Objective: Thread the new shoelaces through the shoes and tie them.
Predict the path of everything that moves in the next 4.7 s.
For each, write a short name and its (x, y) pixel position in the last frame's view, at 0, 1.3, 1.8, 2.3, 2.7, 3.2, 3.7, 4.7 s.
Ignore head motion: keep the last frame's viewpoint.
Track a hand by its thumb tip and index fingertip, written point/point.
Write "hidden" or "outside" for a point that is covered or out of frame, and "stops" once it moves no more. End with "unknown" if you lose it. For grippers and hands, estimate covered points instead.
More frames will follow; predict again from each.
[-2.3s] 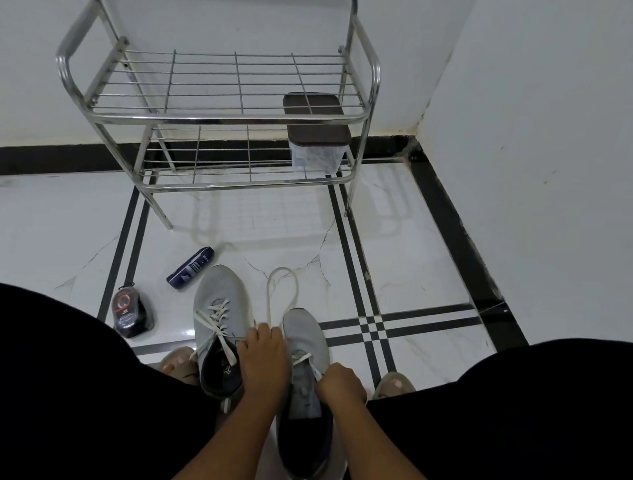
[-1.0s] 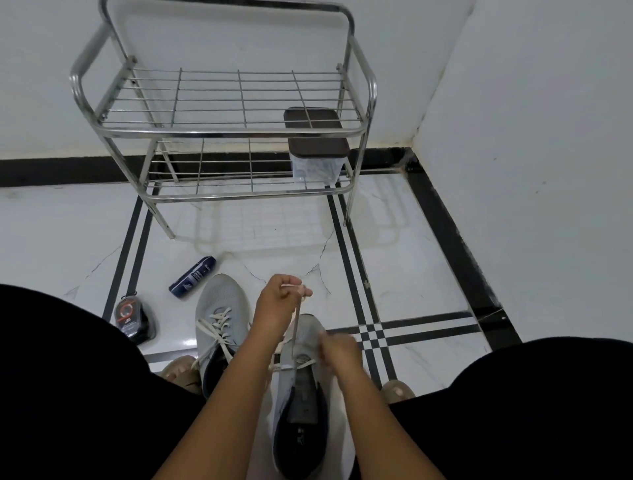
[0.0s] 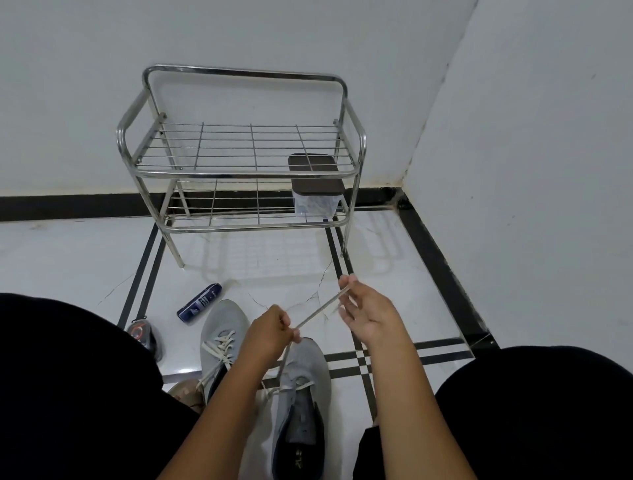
white shoelace: (296, 329) (294, 351) (285, 361) (286, 370) (288, 371) (289, 373) (306, 394) (311, 393)
left hand: (295, 330)/(287, 326) (306, 316)/(305, 322) (299, 383)/(297, 394) (299, 394)/(297, 403) (299, 389)/(299, 401) (300, 390)/(302, 402) (304, 400)/(284, 373) (298, 399)/(283, 405)
right hand: (346, 282)/(339, 280) (327, 309)/(320, 303) (319, 401)/(315, 402) (319, 403)/(315, 404) (317, 400)/(315, 401) (317, 402)/(313, 404) (328, 390)/(324, 396) (388, 355)/(396, 353)

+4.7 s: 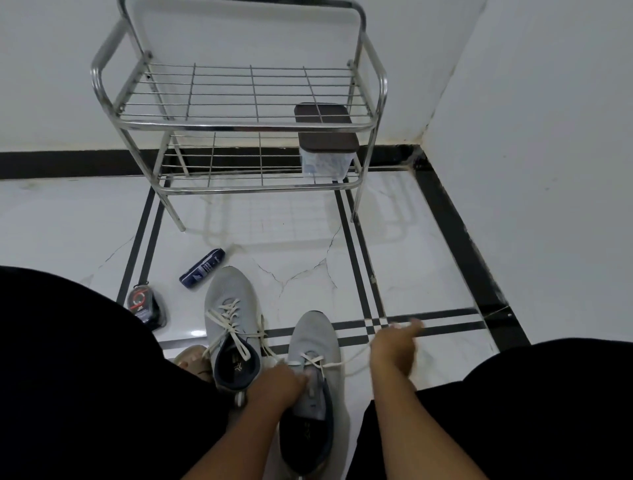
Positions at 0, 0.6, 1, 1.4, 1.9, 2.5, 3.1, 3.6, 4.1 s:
grey sneaker: (312, 394) (313, 390) (316, 389) (309, 394) (304, 395) (304, 396) (307, 383) (308, 381) (308, 374)
white shoelace: (318, 363) (315, 361) (316, 360) (307, 359) (306, 361) (307, 361) (307, 355) (306, 350) (296, 346)
left hand: (305, 369)/(290, 373) (284, 360)/(283, 358) (305, 370)/(295, 368) (300, 373)/(302, 376) (298, 377)/(299, 385) (299, 370)/(301, 368) (270, 347)/(275, 349) (290, 315)/(289, 324) (243, 314)/(256, 317)
right hand: (401, 328)/(409, 325) (335, 361)/(339, 363) (349, 299)/(350, 289) (316, 357)/(310, 365) (314, 370)/(315, 360) (314, 363)/(309, 360) (333, 392)/(333, 387) (335, 382)/(334, 380) (334, 384)/(336, 381)

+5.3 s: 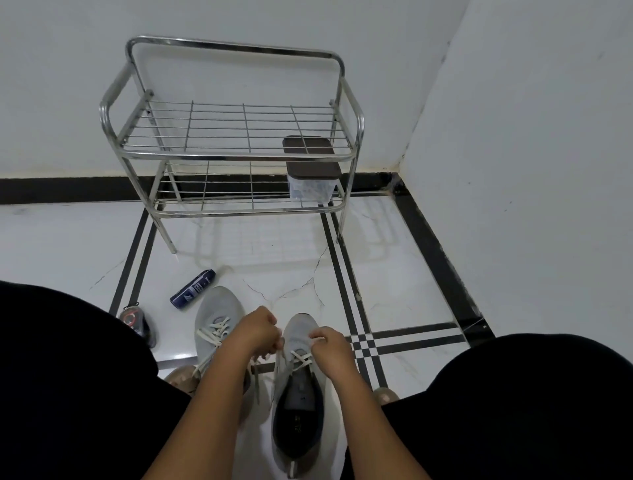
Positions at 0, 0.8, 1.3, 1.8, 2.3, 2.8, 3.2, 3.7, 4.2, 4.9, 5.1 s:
white shoelace: (300, 359) (296, 362) (294, 360) (291, 340) (284, 349) (291, 349) (295, 355) (292, 352) (295, 357) stops
left hand: (277, 336)/(281, 333) (284, 371)/(288, 370) (295, 349)/(296, 353) (289, 261)/(311, 287) (258, 283)/(253, 299) (286, 307)/(289, 313) (311, 311)/(311, 319) (299, 360)/(298, 368) (301, 367)/(300, 373) (306, 367)/(307, 369) (307, 365)/(307, 365)
right hand: (317, 345)/(307, 337) (325, 388)/(326, 386) (321, 388)/(326, 387) (292, 308)/(286, 304) (358, 312)/(363, 319) (325, 315)/(324, 317) (323, 321)/(324, 310) (315, 376)/(311, 383) stops

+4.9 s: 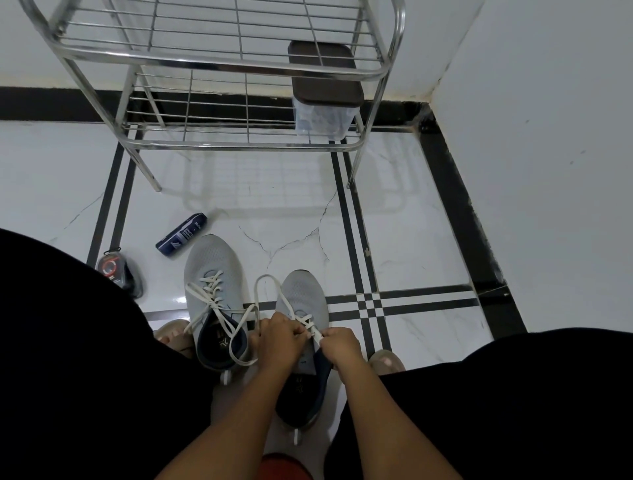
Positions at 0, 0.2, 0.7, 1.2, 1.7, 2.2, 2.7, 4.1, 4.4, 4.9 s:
grey sneaker: (306, 351) (309, 351) (312, 352) (300, 354) (298, 353) (300, 354) (303, 355) (295, 359) (301, 359) (292, 342)
white shoelace: (297, 318) (299, 316) (305, 324) (310, 329) (298, 322) (301, 325) (304, 323) (295, 323) (302, 335) (289, 319)
left hand: (306, 330)/(307, 331) (307, 327)/(307, 327) (294, 335)/(275, 323) (283, 340)/(271, 333) (274, 343)/(268, 335) (280, 330)/(276, 332) (292, 329)/(279, 324) (274, 341)/(272, 342) (279, 340)/(278, 343) (251, 328)/(249, 324)
right hand: (322, 342)/(314, 342) (318, 338)/(314, 344) (335, 329)/(338, 330) (440, 261)/(430, 256) (355, 330)/(350, 331) (325, 333)/(321, 337) (338, 296)/(335, 294) (296, 342)/(291, 345) (323, 357)/(333, 340) (321, 354)/(328, 354)

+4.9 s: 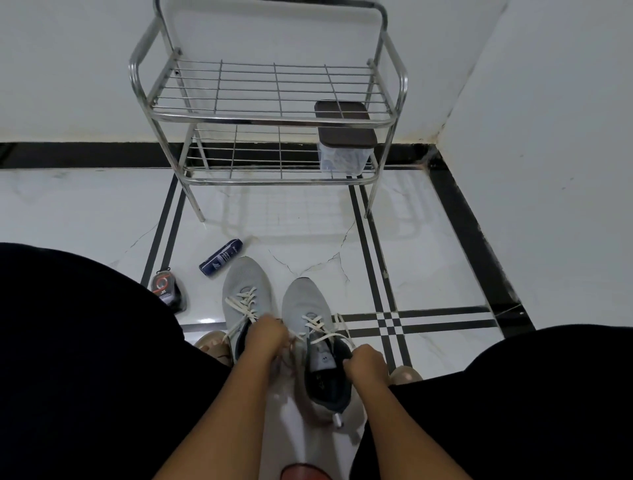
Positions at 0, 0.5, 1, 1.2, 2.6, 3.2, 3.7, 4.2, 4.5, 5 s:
grey sneaker: (318, 350) (331, 354) (327, 344) (329, 347) (323, 338) (323, 338) (323, 338) (323, 338) (323, 338) (326, 347)
white shoelace: (315, 330) (322, 331) (327, 321) (328, 325) (318, 304) (318, 303) (331, 310) (332, 311) (329, 311) (323, 324)
left hand: (282, 336)/(279, 334) (308, 312)/(304, 318) (294, 332)/(300, 338) (293, 333)/(288, 326) (315, 273)/(331, 282) (290, 290)/(292, 297) (300, 290)/(304, 276) (332, 302)/(334, 304) (320, 307)/(319, 312) (323, 333)/(323, 331)
right hand: (345, 363)/(351, 365) (350, 342)/(353, 341) (353, 347)/(356, 350) (353, 347)/(357, 348) (313, 306)/(311, 306) (398, 281)/(391, 284) (352, 295)/(355, 299) (339, 302)/(346, 291) (345, 319)/(349, 323) (339, 346)/(330, 343)

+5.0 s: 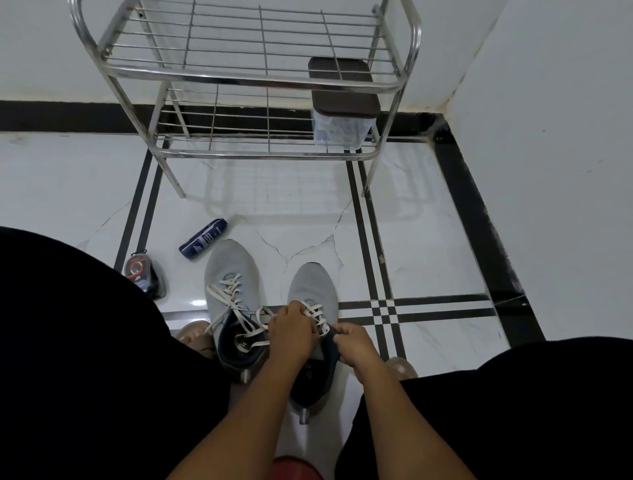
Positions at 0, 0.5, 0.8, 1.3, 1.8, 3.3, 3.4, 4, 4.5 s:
left hand: (314, 325)/(313, 322) (318, 326)/(319, 325) (320, 327)/(319, 322) (280, 330)/(278, 327) (293, 336)/(278, 333) (278, 331)/(280, 329) (288, 323)/(279, 317) (288, 342)/(287, 339) (292, 347)/(293, 345)
right hand: (330, 340)/(321, 336) (333, 342)/(320, 336) (329, 336)/(325, 334) (369, 318)/(364, 318) (329, 340)/(326, 349) (337, 333)/(342, 330) (345, 319)/(351, 318) (312, 338)/(306, 348) (306, 339)/(304, 341)

